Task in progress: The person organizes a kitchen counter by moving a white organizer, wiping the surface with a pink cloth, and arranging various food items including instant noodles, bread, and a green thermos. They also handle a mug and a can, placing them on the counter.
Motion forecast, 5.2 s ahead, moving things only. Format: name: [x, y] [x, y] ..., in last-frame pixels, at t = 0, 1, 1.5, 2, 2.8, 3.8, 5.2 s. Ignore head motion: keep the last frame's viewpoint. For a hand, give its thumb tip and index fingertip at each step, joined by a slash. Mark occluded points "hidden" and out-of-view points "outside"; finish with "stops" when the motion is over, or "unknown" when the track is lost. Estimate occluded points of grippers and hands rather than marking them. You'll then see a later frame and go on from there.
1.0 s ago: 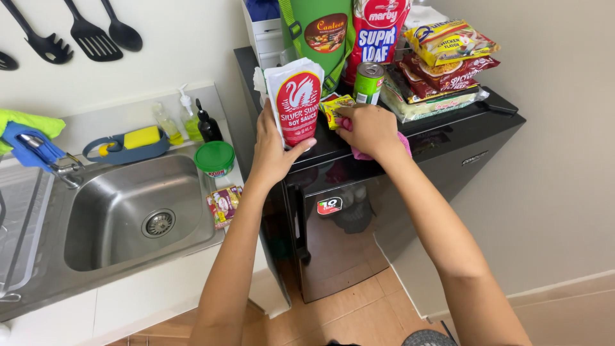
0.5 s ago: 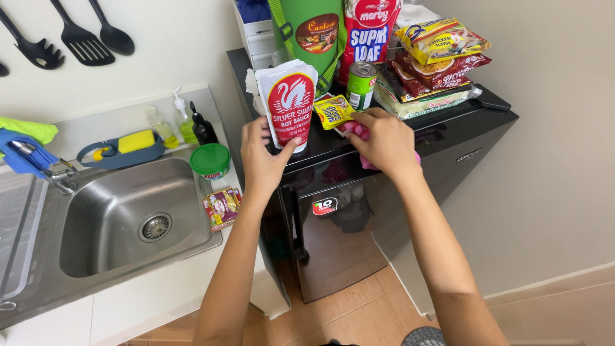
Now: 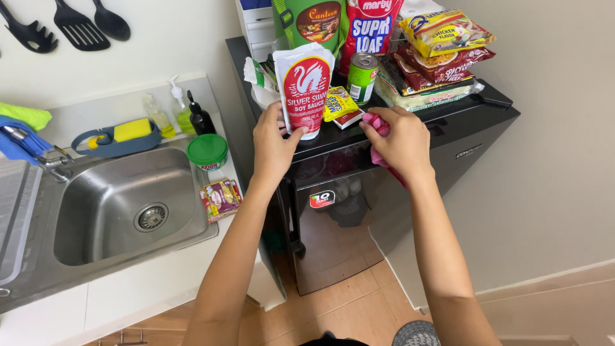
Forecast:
pink cloth: [381, 139] [203, 238] [202, 240] [202, 240] [214, 234] [197, 224] [187, 211]
bunch of colorful seasoning sachets: [221, 199] [221, 199] [205, 194] [205, 189] [152, 227] [161, 227] [176, 248]
red and white soy sauce pouch: [305, 92] [320, 100] stops
left hand: [307, 129]/[288, 105] [165, 225]/[164, 220] [183, 223]/[183, 218] [202, 193]/[199, 187] [147, 223]/[153, 220] [147, 223]/[155, 210] [163, 232]/[184, 227]
right hand: [363, 125]/[370, 112] [181, 246]/[176, 229] [206, 202]/[228, 187] [206, 202]/[225, 191] [185, 241]/[187, 230] [191, 196]/[184, 198] [180, 202]/[191, 204]

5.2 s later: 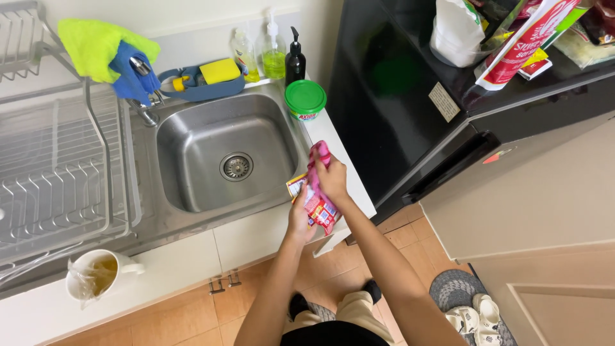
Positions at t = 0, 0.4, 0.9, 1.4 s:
pink cloth: [320, 165] [328, 168] [349, 188] [349, 188]
bunch of colorful seasoning sachets: [313, 204] [291, 191] [328, 183] [439, 174]
left hand: [303, 187]/[316, 182] [267, 179]/[282, 173] [304, 191]/[311, 157] [429, 191]/[421, 162]
right hand: [316, 156]/[321, 159] [314, 182]/[342, 153] [316, 195]/[322, 168] [454, 174]/[440, 163]

